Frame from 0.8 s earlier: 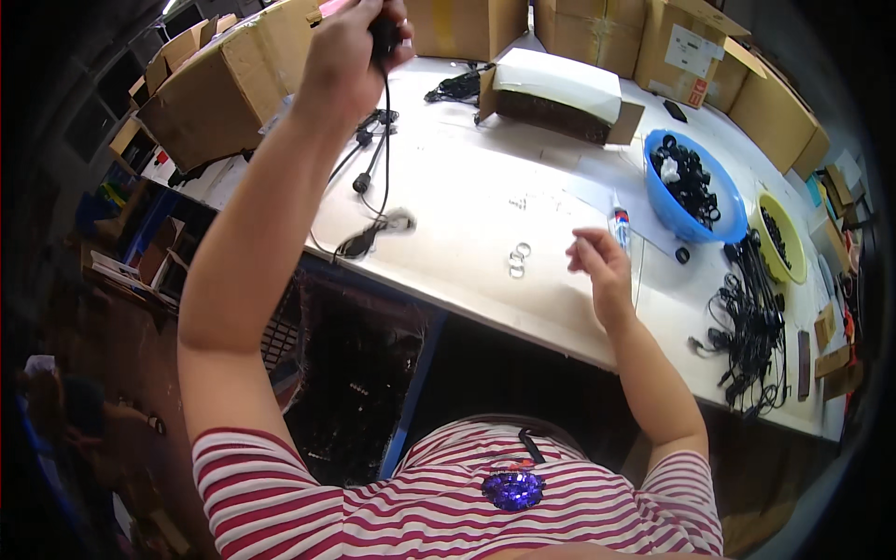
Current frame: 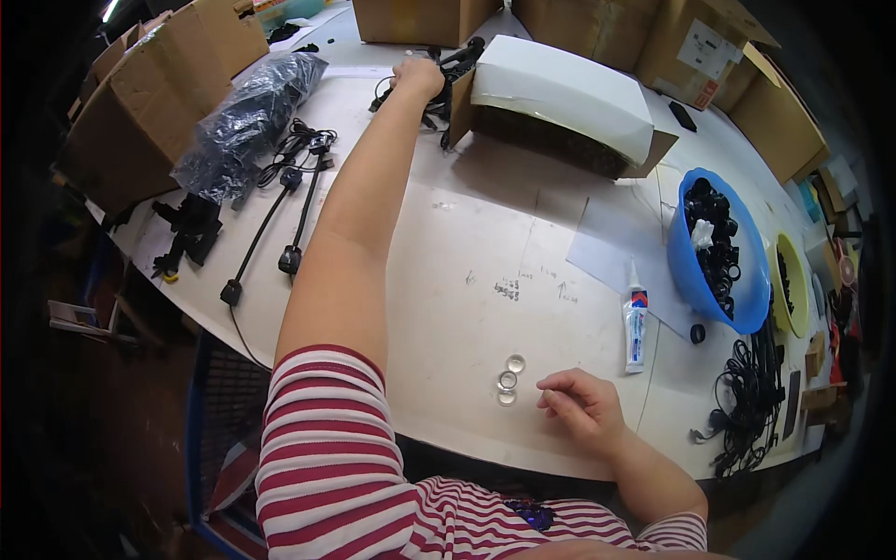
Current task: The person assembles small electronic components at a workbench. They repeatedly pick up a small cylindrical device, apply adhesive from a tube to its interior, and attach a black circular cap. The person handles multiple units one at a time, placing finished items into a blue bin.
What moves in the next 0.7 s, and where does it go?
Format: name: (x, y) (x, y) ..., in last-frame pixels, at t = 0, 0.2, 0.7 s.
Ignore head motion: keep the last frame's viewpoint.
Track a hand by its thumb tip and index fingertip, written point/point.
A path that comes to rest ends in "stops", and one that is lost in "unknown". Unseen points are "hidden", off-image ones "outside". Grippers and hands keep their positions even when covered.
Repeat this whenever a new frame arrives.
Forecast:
black cylindrical device with power cord: (442, 76) (417, 84) (398, 114)
left hand: (429, 72)/(426, 68) (409, 62)/(410, 51) (261, 218)/(245, 224)

